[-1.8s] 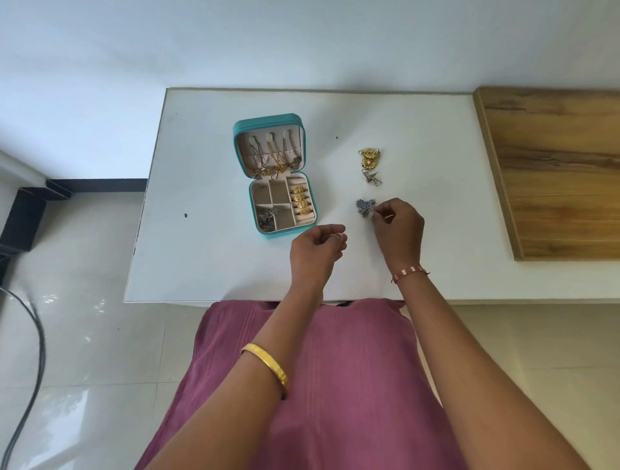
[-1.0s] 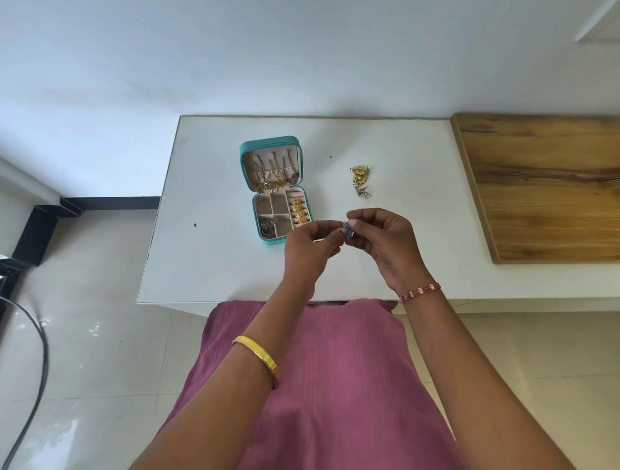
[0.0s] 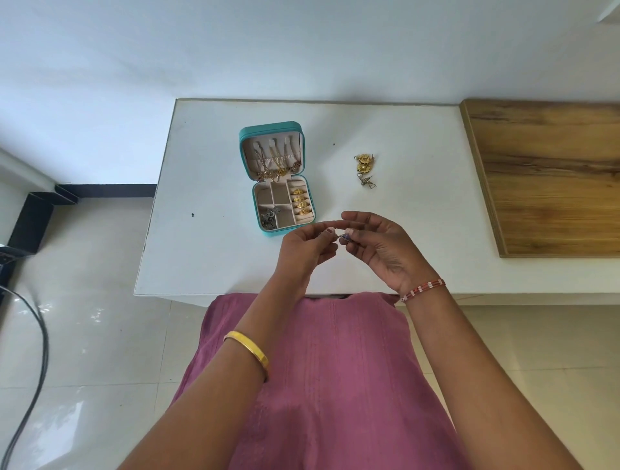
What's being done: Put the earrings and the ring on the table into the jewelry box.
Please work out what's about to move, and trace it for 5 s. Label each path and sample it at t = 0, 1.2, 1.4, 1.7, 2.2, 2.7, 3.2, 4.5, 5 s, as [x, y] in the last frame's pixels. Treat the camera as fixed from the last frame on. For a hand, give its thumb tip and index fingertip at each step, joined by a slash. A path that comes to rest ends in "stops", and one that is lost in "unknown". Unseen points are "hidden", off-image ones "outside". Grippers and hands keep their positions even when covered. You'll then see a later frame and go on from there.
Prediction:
silver and blue earrings: [344, 237] [350, 238] [348, 244] [347, 263] [311, 254] [306, 256] [311, 257] [329, 248] [318, 218]
left hand: [331, 232]/[337, 225] [314, 231]/[324, 225] [312, 238]/[325, 225] [306, 237]/[314, 228] [286, 228]/[287, 237] [281, 224]/[283, 247] [299, 236]/[318, 239] [283, 247]/[306, 230] [260, 250]/[276, 236]
right hand: [346, 234]/[341, 216] [356, 223]/[352, 218] [347, 224]/[344, 224] [338, 238]/[328, 237] [309, 243]/[302, 245] [307, 245]/[304, 234] [302, 242]/[305, 234] [329, 219]/[326, 213] [310, 196]/[309, 191]

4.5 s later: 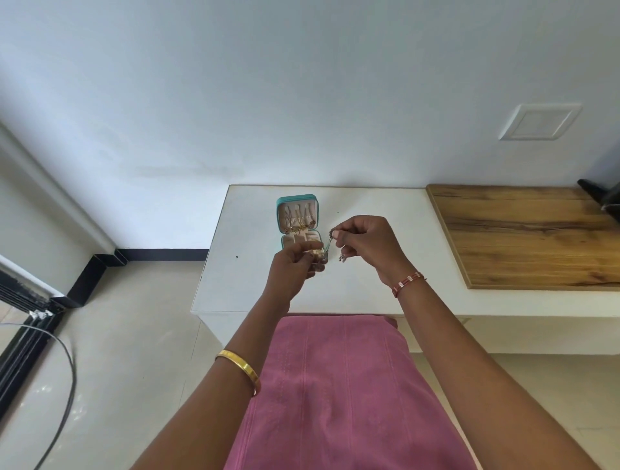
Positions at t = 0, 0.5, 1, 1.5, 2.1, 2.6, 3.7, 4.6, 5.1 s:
teal jewelry box: [299, 228] [299, 228] [299, 228] [299, 228] [299, 228] [299, 228] [321, 237] [321, 229] [321, 229]
silver and blue earrings: [336, 251] [329, 246] [300, 250] [303, 258] [303, 260] hidden [322, 270] stops
small pale gold earring: [363, 237] [363, 237] [363, 237] [363, 237] [363, 237] [363, 237] [363, 237] [361, 239] [340, 246]
left hand: [308, 255]/[322, 246] [290, 269]/[300, 260] [280, 264]/[289, 253] [280, 265]/[288, 255] [278, 267]/[285, 257] [277, 268]/[284, 260] [303, 270]/[303, 264] [345, 249]/[350, 243] [335, 244]/[336, 241]
right hand: [335, 235]/[334, 233] [323, 232]/[322, 230] [305, 240]/[305, 237] [308, 249]/[306, 249] [309, 249]/[306, 251] [296, 249]/[295, 253] [342, 265]/[343, 263] [368, 238]/[365, 240] [357, 237]/[354, 235]

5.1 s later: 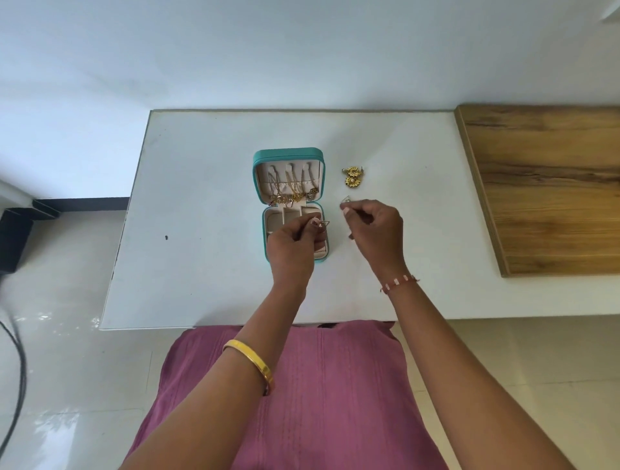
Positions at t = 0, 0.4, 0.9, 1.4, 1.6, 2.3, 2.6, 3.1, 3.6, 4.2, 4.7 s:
small pale gold earring: [321, 224] [309, 228] [264, 240] [255, 235] [258, 234] [274, 222] stops
small pale gold earring: [346, 202] [343, 208] [292, 223] [273, 222] stops
large gold earring: [353, 182] [353, 182] [353, 182] [353, 182] [353, 182] [353, 182] [353, 182] [351, 181] [358, 210] [338, 223] [339, 208]
left hand: [313, 222]/[316, 214] [307, 227]/[308, 218] [261, 242]/[262, 233] [251, 235]/[251, 225] [257, 235]/[256, 225] [251, 234]/[256, 219] [270, 232]/[281, 220] [327, 221]/[340, 212] [327, 234]/[338, 224] [335, 225]/[335, 217] [334, 208]/[335, 200]
right hand: [349, 208]/[344, 202] [353, 203]/[353, 204] [297, 222]/[297, 219] [276, 215]/[277, 215] [283, 211]/[281, 207] [278, 210]/[274, 205] [332, 211]/[322, 206] [359, 192]/[351, 181] [360, 215]/[357, 208] [346, 228]/[341, 221] [362, 194]/[355, 193]

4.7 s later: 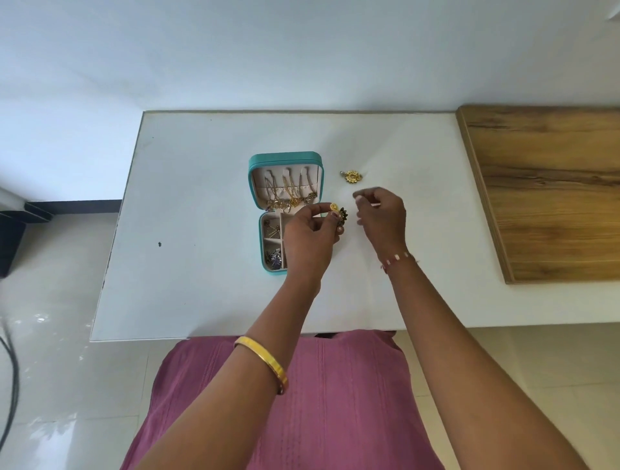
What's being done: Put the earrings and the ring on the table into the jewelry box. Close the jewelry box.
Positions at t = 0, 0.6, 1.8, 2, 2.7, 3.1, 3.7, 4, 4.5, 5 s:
teal jewelry box: [287, 209] [287, 209] [287, 209] [287, 209] [287, 209] [287, 209] [287, 209] [287, 209] [287, 223] [288, 220]
large gold earring: [338, 213] [330, 219] [228, 345] [237, 340] [293, 240] [280, 235] [275, 243] stops
large gold earring: [353, 176] [351, 191] [249, 327] [251, 322] [296, 239] [284, 233] [276, 241] stops
left hand: [333, 213]/[333, 205] [324, 219]/[328, 204] [258, 314]/[251, 295] [248, 302]/[255, 295] [258, 277]/[265, 273] [255, 290]/[263, 285] [253, 287]/[260, 282] [245, 269]/[252, 257] [257, 271]/[254, 256] [258, 273]/[256, 258]
right hand: [362, 198]/[354, 196] [364, 189]/[359, 189] [255, 310]/[256, 297] [265, 303]/[267, 291] [310, 232]/[303, 229] [301, 222]/[299, 223] [337, 235]/[322, 230] [334, 252]/[329, 241] [320, 259]/[320, 253] [323, 178]/[315, 180]

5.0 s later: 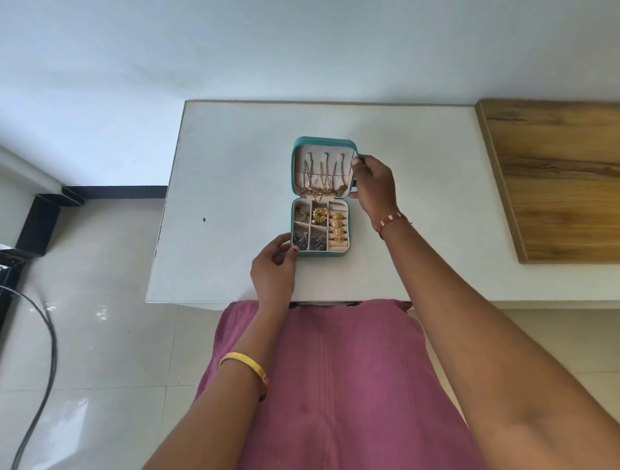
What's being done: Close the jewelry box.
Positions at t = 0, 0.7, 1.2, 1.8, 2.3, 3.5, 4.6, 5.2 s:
teal jewelry box: [323, 199] [320, 216] [319, 224] [321, 224] [319, 224] [319, 228] [319, 231] [318, 235]
left hand: [293, 247]/[291, 234] [293, 249]/[289, 236] [286, 250]/[287, 235] [290, 245]/[288, 234] [278, 221]/[289, 198] [277, 208]/[285, 207] [282, 262]/[285, 260] [303, 276]/[306, 276]
right hand: [354, 162]/[346, 164] [351, 199]/[348, 180] [360, 245]/[345, 217] [339, 232]/[351, 211] [336, 233]/[349, 213] [338, 233]/[345, 222] [339, 239]/[344, 242] [339, 241]/[351, 246]

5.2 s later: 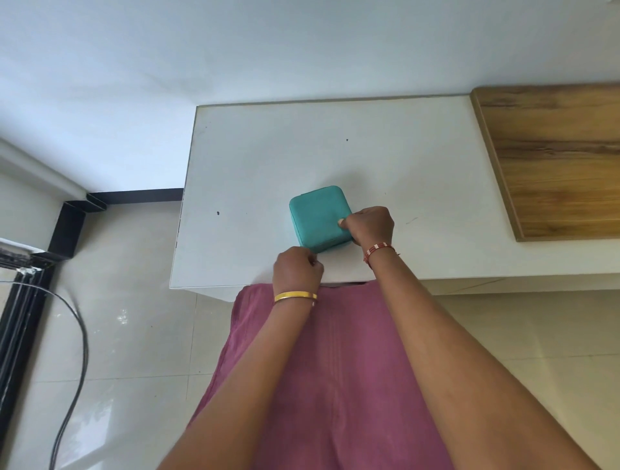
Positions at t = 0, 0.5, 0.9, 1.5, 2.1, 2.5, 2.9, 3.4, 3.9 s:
teal jewelry box: [322, 219] [322, 218] [322, 218] [322, 216] [328, 218] [327, 219] [327, 221] [325, 218] [272, 163]
left hand: [310, 260]/[314, 260] [314, 261]/[323, 255] [303, 231]/[292, 234] [313, 233]/[299, 214] [314, 233]/[299, 210] [313, 233]/[297, 211] [313, 235]/[300, 223] [305, 236]/[294, 214] [256, 180]/[245, 163]
right hand: [342, 227]/[353, 230] [361, 229]/[359, 251] [316, 252]/[326, 262] [363, 242]/[360, 245] [365, 185]/[361, 187] [349, 182]/[343, 182] [344, 229]/[353, 220] [338, 233]/[347, 229] [286, 173]/[294, 174]

